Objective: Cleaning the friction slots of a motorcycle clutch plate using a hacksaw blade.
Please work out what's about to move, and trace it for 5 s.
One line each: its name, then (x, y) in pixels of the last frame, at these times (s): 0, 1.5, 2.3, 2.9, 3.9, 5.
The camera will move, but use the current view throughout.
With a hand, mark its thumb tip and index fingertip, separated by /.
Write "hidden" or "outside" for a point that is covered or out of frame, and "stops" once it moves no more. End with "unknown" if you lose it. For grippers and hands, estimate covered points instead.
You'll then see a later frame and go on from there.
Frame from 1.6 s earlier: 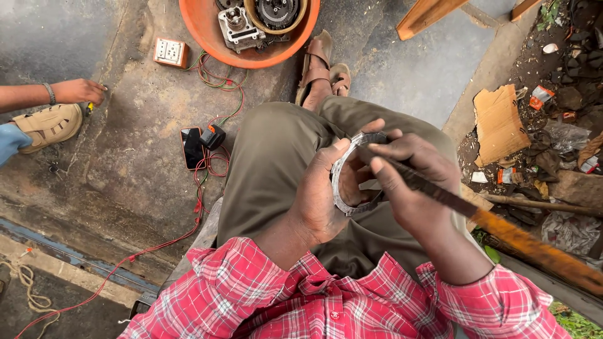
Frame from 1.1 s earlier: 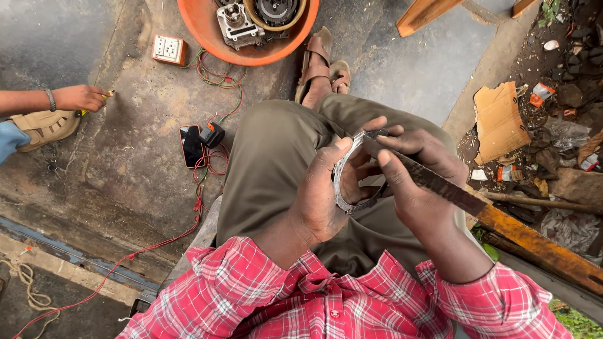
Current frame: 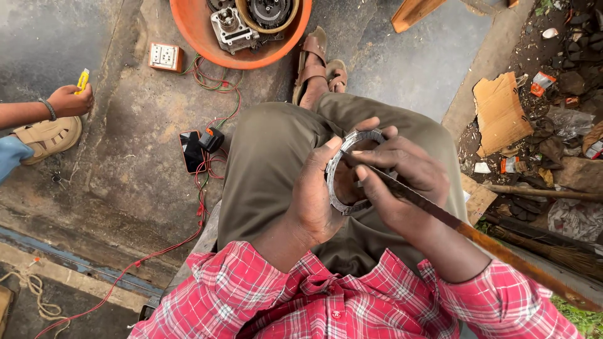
orange and black hacksaw blade: (466, 230) hidden (401, 258) (392, 266) stops
right hand: (362, 166)/(362, 150) (359, 172)/(358, 153) (356, 173)/(356, 160) (352, 183)/(351, 167) (344, 179)/(352, 165) (350, 181)/(356, 161)

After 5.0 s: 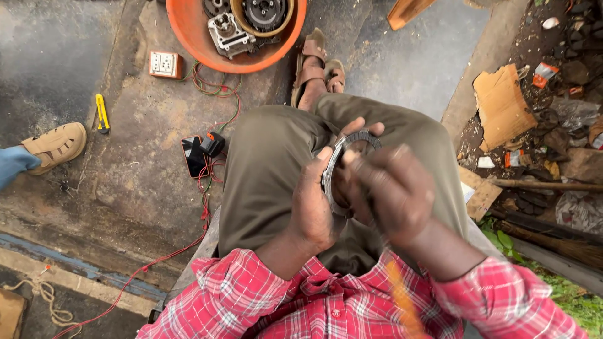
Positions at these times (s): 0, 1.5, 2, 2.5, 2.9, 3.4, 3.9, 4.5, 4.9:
orange and black hacksaw blade: (390, 266) (381, 269) (372, 272) (366, 275) (379, 256) (380, 269) (377, 275) (382, 275) (394, 268)
right hand: (345, 182)/(349, 162) (345, 193)/(342, 165) (347, 195)/(342, 172) (344, 203)/(333, 174) (348, 184)/(342, 163) (345, 185)/(345, 167) (343, 192)/(349, 174) (348, 197)/(346, 176) (348, 189)/(348, 168)

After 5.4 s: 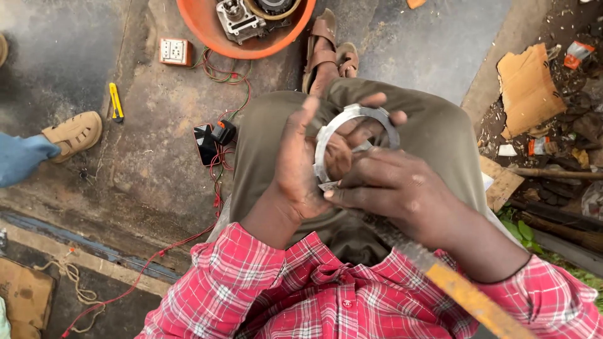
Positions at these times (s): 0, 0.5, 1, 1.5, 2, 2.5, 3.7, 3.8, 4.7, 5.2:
metal clutch plate ring: (356, 148) (365, 159) (365, 163) (363, 162) (359, 155) (360, 155) (357, 157) (358, 155) (366, 169) (372, 167)
orange and black hacksaw blade: (431, 266) (427, 269) (481, 220) (486, 212) (457, 224) (487, 215) (469, 236) (477, 227) (484, 215) (519, 188)
left hand: (304, 92)/(380, 99) (345, 114)/(404, 121) (349, 113)/(401, 117) (347, 117)/(397, 116) (343, 116)/(387, 106) (341, 123)/(388, 107) (337, 131)/(377, 104) (337, 131)/(380, 104) (347, 135)/(388, 116) (348, 134)/(389, 121)
right hand: (359, 212)/(334, 195) (351, 201)/(336, 182) (367, 158)/(366, 144) (387, 131)/(396, 125) (359, 160)/(363, 146) (378, 142)/(382, 133) (371, 150)/(378, 141) (371, 148)/(375, 139) (383, 129)/(391, 127) (409, 119)/(420, 110)

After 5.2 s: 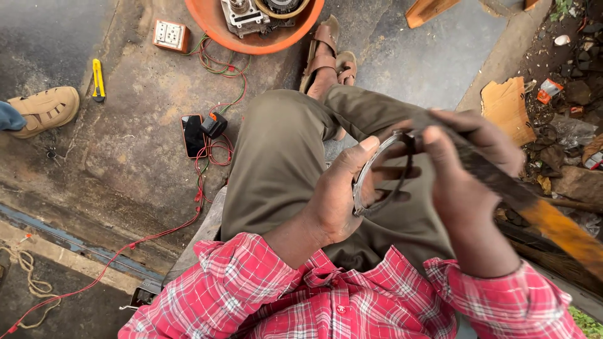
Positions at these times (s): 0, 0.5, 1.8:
orange and black hacksaw blade: (528, 205) (532, 120) (537, 142)
left hand: (364, 139)/(402, 130) (349, 125)/(409, 119) (378, 148)/(403, 145)
right hand: (426, 130)/(436, 123) (476, 102)/(480, 90) (411, 139)/(422, 134)

